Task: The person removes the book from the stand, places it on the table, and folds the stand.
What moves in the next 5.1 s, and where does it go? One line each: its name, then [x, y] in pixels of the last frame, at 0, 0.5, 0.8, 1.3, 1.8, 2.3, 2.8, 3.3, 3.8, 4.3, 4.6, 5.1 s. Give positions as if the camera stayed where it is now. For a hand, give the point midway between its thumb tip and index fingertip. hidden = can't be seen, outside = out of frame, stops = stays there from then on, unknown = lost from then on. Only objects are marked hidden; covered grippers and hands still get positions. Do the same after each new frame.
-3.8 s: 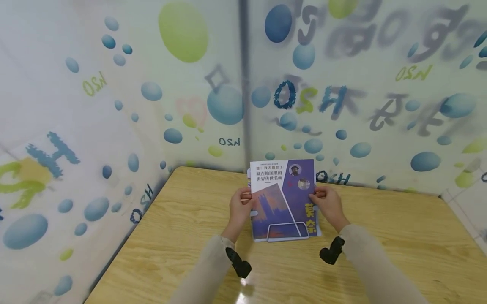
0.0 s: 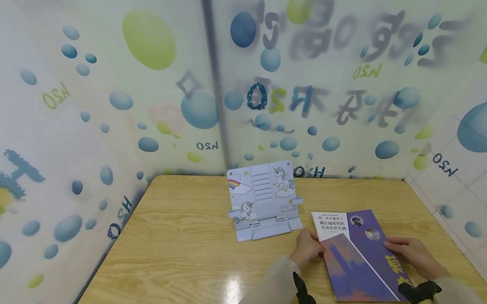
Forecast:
purple and white book: [359, 253] [356, 256] [353, 257] [352, 246] stops
light blue unicorn book stand: [263, 201] [263, 201] [263, 201] [263, 201] [263, 201] [263, 201] [263, 202] [263, 202] [261, 204] [259, 208] [258, 210] [257, 212]
left hand: [317, 246] [316, 248] [314, 246] [309, 231] [278, 210] [247, 199] [227, 194] [229, 195] [228, 201] [230, 207] [234, 214] [234, 217]

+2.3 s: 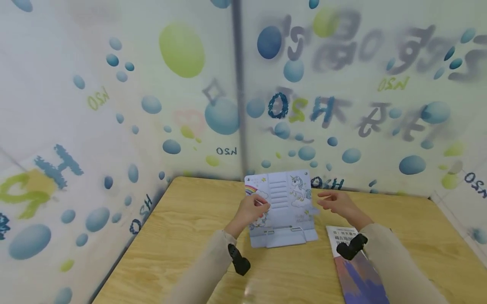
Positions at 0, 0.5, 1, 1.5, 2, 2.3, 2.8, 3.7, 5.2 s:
light blue unicorn book stand: [280, 209] [279, 209] [279, 208] [277, 210] [275, 214] [274, 216] [274, 218] [271, 217] [276, 221]
left hand: [263, 205] [243, 199] [246, 200] [245, 205] [246, 212] [249, 218] [250, 222] [249, 220] [259, 230]
right hand: [314, 199] [305, 193] [305, 193] [301, 192] [297, 191] [291, 188] [293, 188] [292, 226] [293, 223]

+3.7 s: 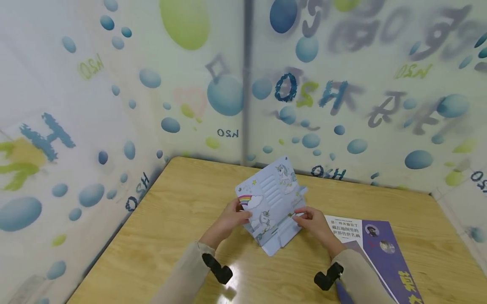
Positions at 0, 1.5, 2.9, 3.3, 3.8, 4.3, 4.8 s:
light blue unicorn book stand: [272, 205] [276, 209] [281, 217] stops
left hand: [248, 207] [257, 218] [276, 231] [276, 231] [260, 228] [254, 190] [259, 189]
right hand: [291, 215] [292, 212] [295, 211] [295, 211] [294, 220] [273, 235] [268, 235]

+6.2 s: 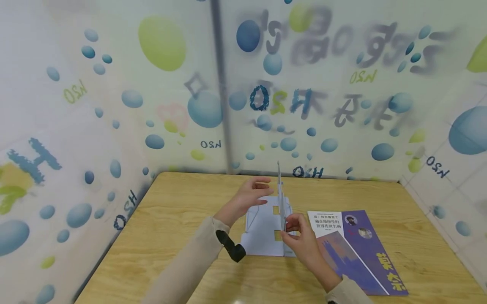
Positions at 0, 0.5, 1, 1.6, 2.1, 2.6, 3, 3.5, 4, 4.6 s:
light blue unicorn book stand: [277, 216] [276, 216] [277, 216] [278, 215] [279, 216] [277, 216] [277, 216] [269, 214] [261, 214] [258, 219]
left hand: [267, 187] [248, 221] [256, 222] [261, 228] [262, 229] [262, 229] [270, 201] [261, 186] [235, 197] [224, 213]
right hand: [280, 227] [281, 227] [283, 227] [284, 227] [285, 227] [284, 227] [282, 228] [267, 230] [249, 235] [238, 244]

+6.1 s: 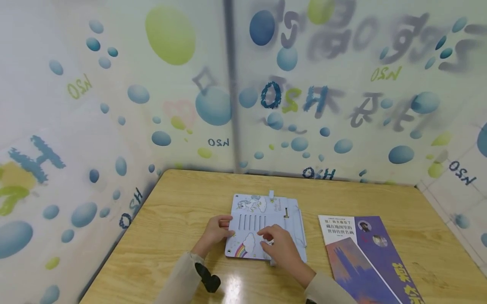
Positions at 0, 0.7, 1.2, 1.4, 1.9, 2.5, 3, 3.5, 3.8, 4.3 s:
left hand: [229, 227] [230, 227] [229, 227] [229, 227] [229, 226] [229, 226] [230, 226] [248, 197] [262, 193] [268, 191]
right hand: [256, 239] [298, 234] [296, 240] [295, 240] [292, 241] [289, 244] [290, 244] [283, 266] [276, 269] [271, 264]

